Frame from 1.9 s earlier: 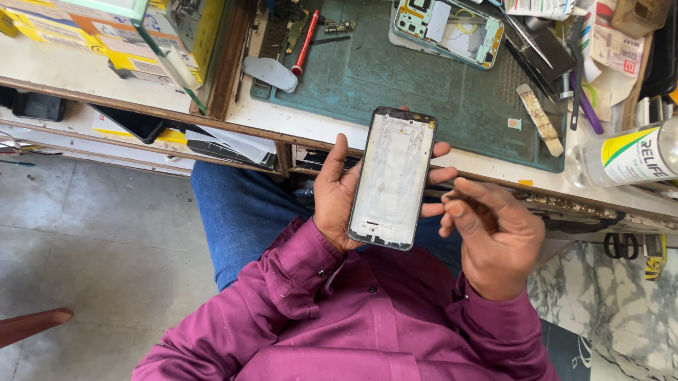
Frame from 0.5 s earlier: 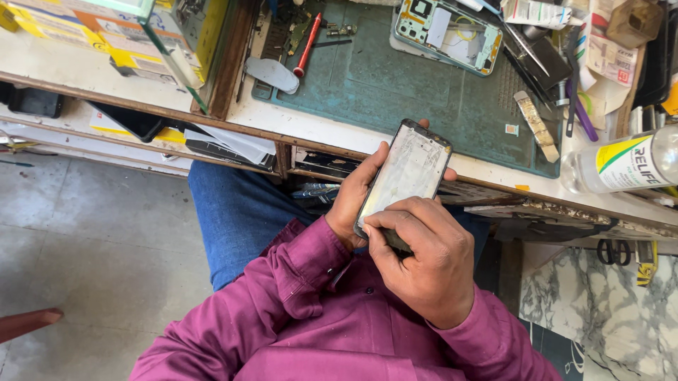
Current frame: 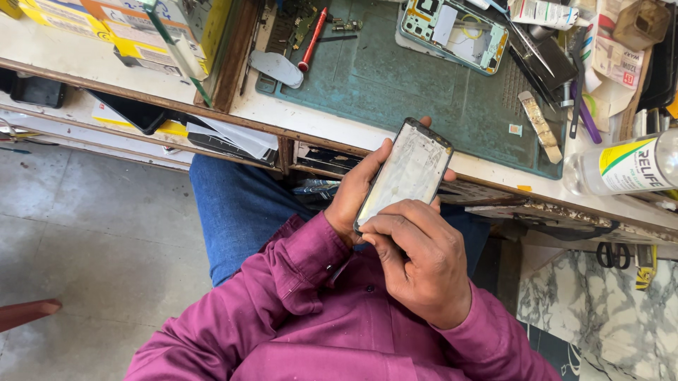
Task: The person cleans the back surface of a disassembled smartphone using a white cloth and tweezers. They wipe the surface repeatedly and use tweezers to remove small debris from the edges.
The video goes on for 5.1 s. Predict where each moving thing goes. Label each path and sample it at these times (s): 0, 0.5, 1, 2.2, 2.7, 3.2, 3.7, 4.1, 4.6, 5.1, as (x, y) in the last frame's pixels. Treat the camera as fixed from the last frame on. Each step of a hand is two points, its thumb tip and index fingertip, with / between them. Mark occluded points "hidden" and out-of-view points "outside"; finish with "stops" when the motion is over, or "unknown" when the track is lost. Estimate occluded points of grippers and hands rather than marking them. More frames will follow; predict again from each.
disassembled smartphone frame with grey back plate: (406, 178) (409, 180) (411, 176) (394, 195) (384, 192) (380, 177) (396, 192) stops
left hand: (388, 137)/(431, 122) (394, 143)/(435, 131) (388, 142)/(431, 133) (344, 143)/(416, 133) (340, 142)/(411, 130) (345, 143)/(412, 130) (339, 138)/(413, 127) (340, 136)/(414, 124) (342, 139)/(410, 130) (340, 141)/(410, 129)
right hand: (368, 233)/(371, 225) (375, 228)/(375, 219) (395, 200)/(405, 192) (403, 151)/(411, 142) (380, 148)/(386, 140) (377, 153)/(382, 141) (409, 153)/(409, 138) (418, 157)/(436, 128) (416, 160)/(417, 137) (407, 157)/(402, 142)

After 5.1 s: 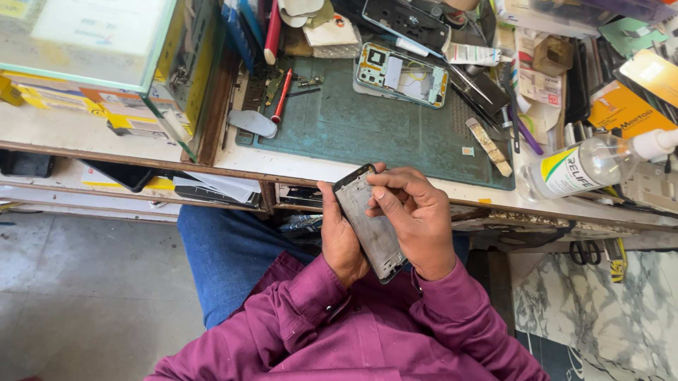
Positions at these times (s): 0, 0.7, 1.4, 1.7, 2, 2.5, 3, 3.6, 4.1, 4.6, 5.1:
disassembled smartphone frame with grey back plate: (373, 224) (364, 228) (343, 221) (337, 222) (331, 225) (345, 227) (345, 227) (348, 227) (358, 235) stops
left hand: (318, 184)/(379, 166) (317, 189)/(380, 173) (287, 189)/(346, 167) (278, 186)/(336, 163) (280, 194)/(341, 164) (296, 194)/(353, 168) (298, 194)/(354, 168) (299, 195)/(360, 171) (301, 200)/(364, 179) (307, 204)/(369, 188) (309, 208)/(367, 189)
right hand: (377, 193)/(371, 181) (350, 190)/(354, 182) (313, 204)/(313, 193) (310, 198)/(312, 185) (327, 206)/(330, 193) (334, 196)/(340, 187) (333, 193)/(341, 185) (335, 210)/(350, 199) (367, 186)/(382, 164) (358, 192)/(375, 164) (357, 192)/(379, 163)

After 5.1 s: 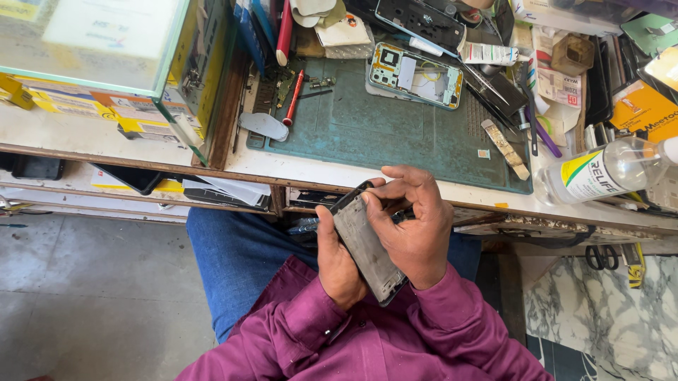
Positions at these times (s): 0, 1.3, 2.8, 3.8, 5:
left hand: (316, 210)/(375, 191) (303, 197)/(371, 174) (315, 203)/(379, 187) (319, 205)/(374, 191) (317, 209)/(371, 191)
right hand: (366, 195)/(390, 166) (393, 190)/(395, 178) (372, 198)/(376, 189) (344, 209)/(359, 192) (343, 220)/(357, 198)

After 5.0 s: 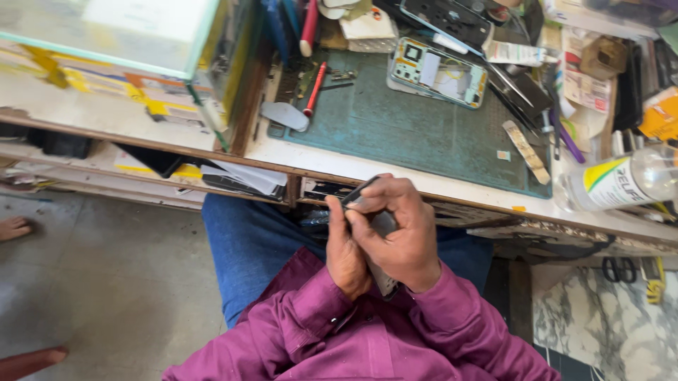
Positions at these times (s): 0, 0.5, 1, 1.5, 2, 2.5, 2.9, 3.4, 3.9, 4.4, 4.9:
disassembled smartphone frame with grey back plate: (373, 233) (424, 231) (347, 226) (363, 237) (364, 240) (373, 244) (373, 245) (375, 248) (373, 250) stops
left hand: (328, 204)/(382, 188) (327, 175)/(386, 175) (294, 187)/(359, 174) (293, 184)/(380, 168) (296, 189)/(383, 173) (330, 188)/(384, 199) (335, 198)/(391, 197) (338, 199)/(397, 198) (339, 202)/(380, 206) (336, 202)/(393, 207) (335, 202)/(385, 205)
right hand: (355, 215)/(370, 194) (235, 294)/(233, 282) (344, 205)/(344, 194) (434, 192)/(434, 181) (433, 195)/(437, 175) (372, 214)/(370, 201) (367, 208)/(370, 197) (364, 211)/(368, 202) (363, 207)/(368, 201) stops

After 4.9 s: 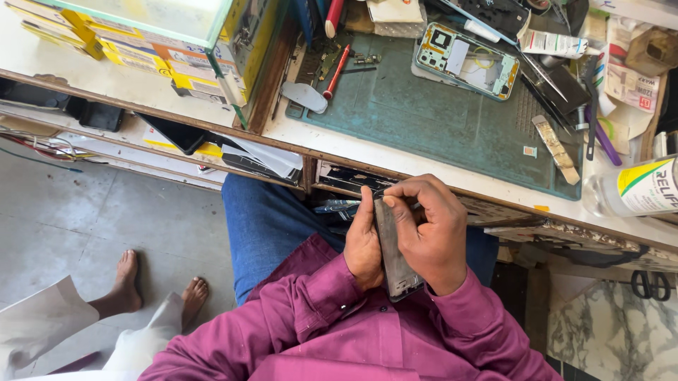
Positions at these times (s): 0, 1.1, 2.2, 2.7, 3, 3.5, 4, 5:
disassembled smartphone frame with grey back plate: (396, 246) (395, 247) (383, 230) (384, 230) (383, 231) (381, 230) (388, 232) (383, 234)
silver tweezers: (545, 77) (545, 77) (545, 77) (545, 77) (545, 77) (545, 77) (540, 68) (623, 38)
left hand: (362, 191)/(412, 197) (363, 194)/(414, 198) (333, 176)/(407, 167) (334, 175)/(407, 168) (330, 178)/(404, 168) (326, 177)/(401, 166) (333, 174)/(410, 164) (326, 175)/(406, 162)
right hand: (388, 196)/(393, 193) (385, 195)/(389, 190) (462, 189)/(473, 184) (453, 195)/(459, 187) (457, 194)/(458, 185) (517, 112)/(514, 107) (543, 76)/(546, 70) (605, 49)/(626, 40)

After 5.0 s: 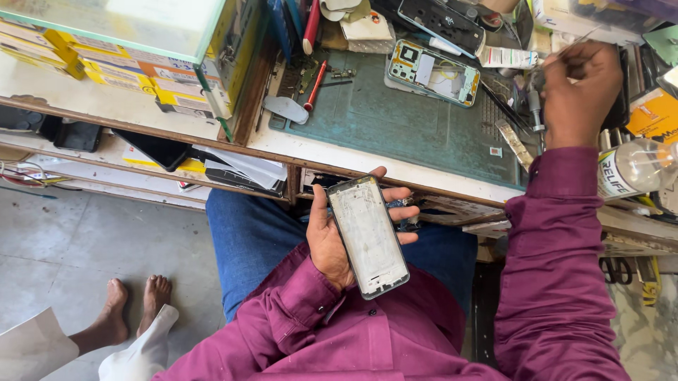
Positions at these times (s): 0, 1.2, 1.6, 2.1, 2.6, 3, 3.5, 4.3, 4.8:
disassembled smartphone frame with grey back plate: (368, 237) (376, 243) (378, 244) (377, 245) (380, 259) (378, 263) (377, 262) (378, 267) (379, 268)
silver tweezers: (567, 51) (432, 199) (432, 202) (439, 204) (439, 211) (428, 221) (418, 225) stops
left hand: (309, 183)/(385, 167) (327, 190)/(387, 187) (330, 188)/(393, 190) (324, 190)/(392, 193) (335, 188)/(408, 216) (329, 192)/(407, 216) (328, 196)/(411, 231) (332, 200)/(413, 231) (330, 206)/(414, 231)
right hand: (553, 60)/(570, 52) (405, 193)/(411, 182) (402, 196)/(412, 186) (406, 196)/(418, 187) (413, 210)/(423, 198) (399, 219)/(409, 207) (391, 217)/(403, 209) (393, 218)/(405, 214) (392, 221)/(402, 215)

